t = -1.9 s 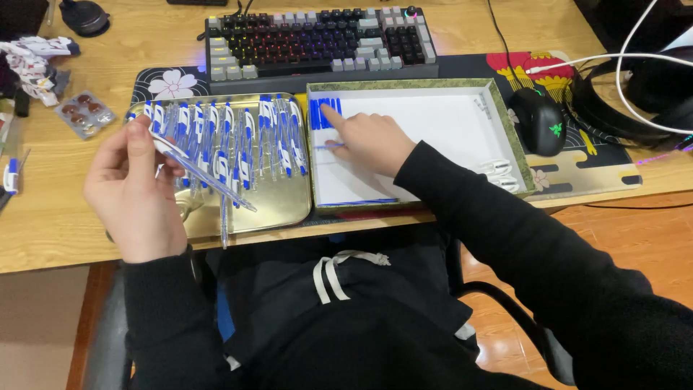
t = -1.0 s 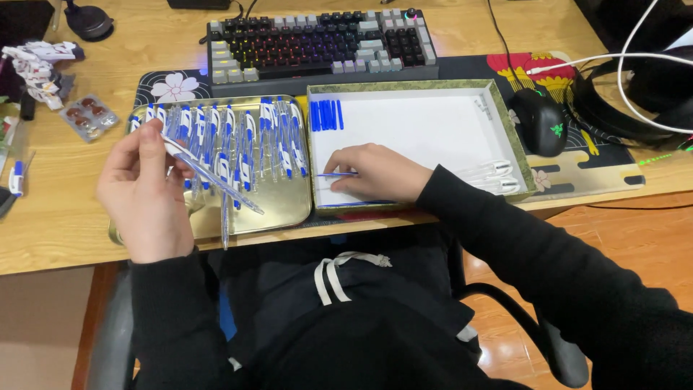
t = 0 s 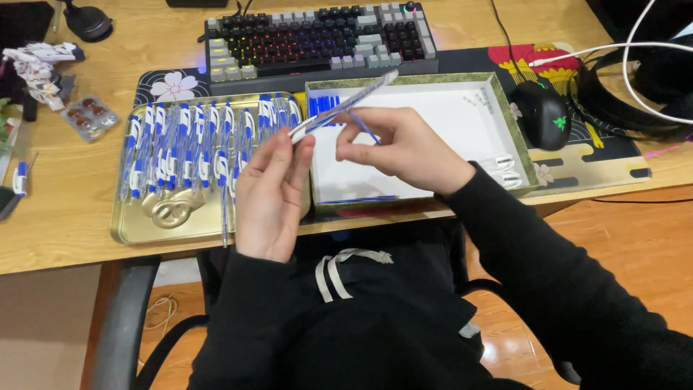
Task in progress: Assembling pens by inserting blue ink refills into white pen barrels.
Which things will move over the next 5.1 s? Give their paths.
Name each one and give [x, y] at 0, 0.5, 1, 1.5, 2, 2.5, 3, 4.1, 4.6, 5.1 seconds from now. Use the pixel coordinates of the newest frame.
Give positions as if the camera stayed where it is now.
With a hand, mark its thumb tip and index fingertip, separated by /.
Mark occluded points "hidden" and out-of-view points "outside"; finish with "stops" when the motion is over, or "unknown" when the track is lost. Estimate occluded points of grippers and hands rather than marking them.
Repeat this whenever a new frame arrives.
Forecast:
blue ink refill: [365, 128] [389, 13] [378, 28] [421, 35] [379, 102] [371, 100] [410, 115] [460, 136] [481, 141] [473, 127]
clear pen barrel with white clip: [342, 106] [345, 42] [383, 53] [427, 43] [377, 86] [369, 81] [407, 95] [465, 161] [471, 164] [471, 164]
blue ink refill: hidden [336, 124] [337, 104] [388, 176] [378, 197] [376, 198] [376, 198] [374, 199] [374, 199] [362, 196]
small metal spring: hidden hidden [341, 61] hidden hidden hidden hidden [350, 124] stops
left hand: [280, 140]/[289, 134] [332, 159]/[340, 142] [336, 155]/[340, 139] [353, 171]/[359, 174] [383, 221]/[370, 211] [362, 215]/[362, 208] [364, 214]/[363, 208] [364, 215]/[355, 211] [369, 218]/[356, 209] [256, 161]/[244, 148]
right hand: [340, 144]/[326, 125] [342, 22]/[335, 23] [355, 36]/[333, 49] [394, 46]/[388, 70] [378, 124]/[386, 131] [374, 115]/[383, 117] [413, 125]/[426, 121] [458, 162]/[463, 153] [478, 161]/[477, 163] [462, 137]/[466, 138]

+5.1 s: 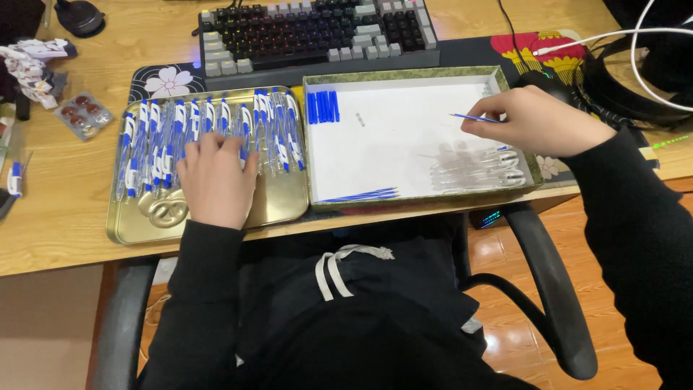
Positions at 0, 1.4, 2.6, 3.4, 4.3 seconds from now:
blue ink refill: [476, 118] [395, 110] [429, 114] [420, 178] [477, 109]
clear pen barrel with white clip: hidden [234, 110] [314, 170] [344, 160] [396, 178]
blue pen plunger: hidden hidden [302, 114] [299, 130] [422, 142]
left hand: [254, 155]/[241, 142] [229, 123]/[234, 102] [306, 138]/[324, 159] [334, 150]/[329, 126] [397, 195]/[400, 185]
right hand: [465, 128]/[470, 129] [408, 126]/[389, 136] [405, 109]/[371, 130] [370, 162]/[347, 155] [437, 131]/[415, 132]

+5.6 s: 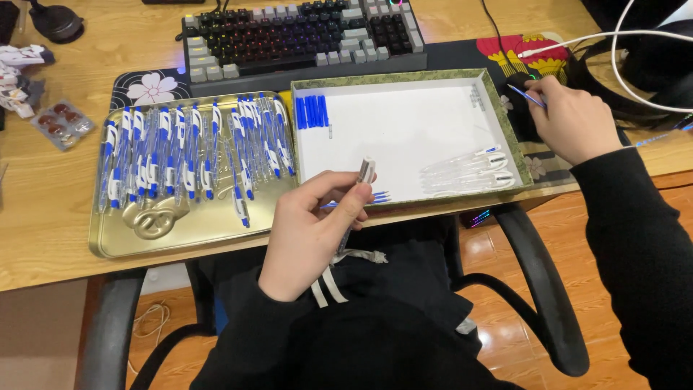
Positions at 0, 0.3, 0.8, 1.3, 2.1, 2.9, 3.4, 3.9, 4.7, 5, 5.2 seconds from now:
blue ink refill: [526, 95] [530, 95] [528, 94] [534, 91] [443, 130] [407, 56] [414, 41] [420, 28] [479, 6] [438, 72] [450, 79]
clear pen barrel with white clip: [358, 193] [359, 191] [360, 191] [360, 191] [346, 201] [361, 82] [418, 10] [375, 58] [408, 44] [451, 90] [447, 92]
blue ink refill: hidden hidden hidden hidden hidden [342, 143] [340, 104] [328, 100] [359, 137] [352, 188] [363, 186]
blue pen plunger: hidden hidden hidden hidden hidden hidden hidden [395, 53] [451, 3] hidden hidden
left hand: [368, 191]/[374, 184] [366, 190]/[375, 183] [367, 189]/[375, 183] [367, 189]/[375, 185] [318, 168]/[315, 146] [332, 172]/[345, 166] [325, 167]/[336, 161] [315, 162]/[323, 154] [313, 170]/[320, 165] [309, 179]/[307, 186] [361, 197]/[345, 186]
right hand: [531, 98]/[536, 93] [534, 98]/[538, 90] [530, 98]/[535, 91] [537, 95]/[544, 86] [430, 137]/[430, 159] [347, 68]/[329, 92] [472, 12]/[507, 10] [350, 50]/[354, 67] outside [446, 95]/[463, 103] [458, 101]/[472, 100]

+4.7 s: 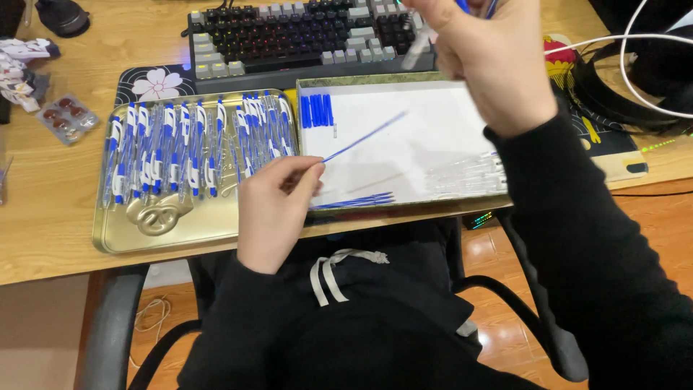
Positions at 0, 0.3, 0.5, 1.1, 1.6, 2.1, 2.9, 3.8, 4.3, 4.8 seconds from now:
blue ink refill: [491, 9] [445, 73] [456, 80] [455, 77] [457, 76] [428, 98] [447, 126] [471, 88] [390, 93] [350, 97]
clear pen barrel with white clip: [419, 46] [457, 92] [454, 93] [453, 94] [455, 97] [465, 130] [464, 151] stops
blue ink refill: [365, 138] [356, 188] [368, 187] [373, 202] [374, 202] hidden hidden hidden hidden hidden
blue pen plunger: [462, 5] hidden hidden hidden hidden [449, 99] [469, 133] [486, 92] [410, 110] [352, 123]
left hand: [319, 170]/[325, 165] [314, 178]/[311, 185] [366, 197]/[349, 186] [362, 218]/[358, 209] [363, 217]/[357, 211] [365, 215]/[357, 211] [365, 215]/[362, 206] [366, 218]/[362, 205] [358, 217]/[358, 208] [359, 216]/[357, 208]
right hand: outside [452, 97]/[469, 104] [464, 102]/[478, 102] [470, 93]/[482, 92] [488, 85]/[490, 93] [424, 118]/[451, 120] [454, 153]/[455, 153] [461, 94]/[463, 119] [396, 103]/[395, 118] [349, 112]/[358, 109]

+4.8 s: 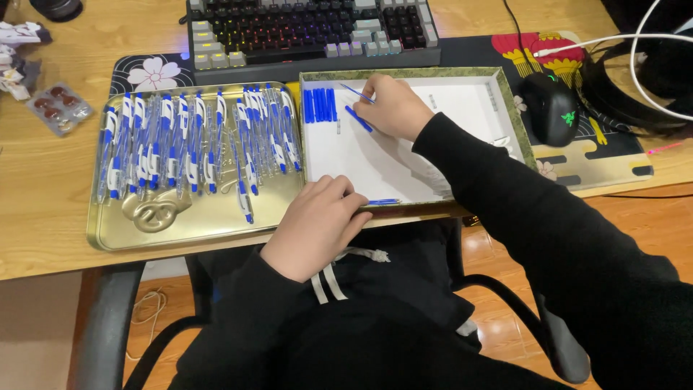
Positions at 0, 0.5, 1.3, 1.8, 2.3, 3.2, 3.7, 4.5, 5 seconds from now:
blue ink refill: [356, 92] [347, 118] [351, 102] [351, 95] [346, 96] [558, 84] [549, 90] [554, 90] [555, 90]
blue pen plunger: [358, 119] [351, 117] [348, 104] [338, 104] stops
left hand: [366, 217]/[363, 208] [365, 216]/[363, 207] [365, 216]/[361, 208] [365, 217]/[361, 210] [365, 217]/[361, 208] [376, 211]/[364, 196] [251, 162]/[240, 148] [212, 162]/[219, 137] [209, 176]/[215, 148]
right hand: [355, 108]/[364, 105] [347, 138]/[350, 106] [348, 127]/[352, 99] [342, 122]/[345, 98] [334, 123]/[340, 94] [560, 98]/[561, 85] [549, 103]/[552, 84] [552, 101]/[551, 86] [554, 100]/[552, 85]

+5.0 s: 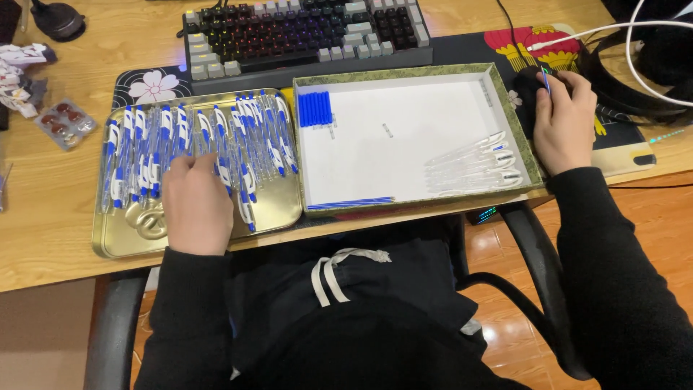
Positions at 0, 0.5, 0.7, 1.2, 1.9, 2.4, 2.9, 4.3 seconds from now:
blue ink refill: [546, 81] [545, 81] [559, 77] [672, 24] [409, 186] [394, 193] [467, 118] [364, 78]
clear pen barrel with white clip: hidden [204, 151] [178, 134] [287, 138] [332, 177] [329, 172] [347, 175] [245, 134]
blue pen plunger: hidden hidden hidden [219, 168] [283, 139] [277, 139] [363, 141] [336, 112]
left hand: [205, 182]/[210, 155] [206, 189]/[195, 155] [184, 174]/[170, 132] [277, 147]/[243, 110] [330, 168]/[332, 155] [323, 162]/[325, 149] [361, 191]/[352, 173] [241, 140]/[261, 190]
right hand: [545, 92]/[542, 77] [543, 93]/[543, 76] [555, 88]/[557, 68] [639, 29]/[588, 34] [362, 175]/[344, 167] [351, 184]/[335, 172] [432, 132]/[395, 117] [358, 91]/[379, 106]

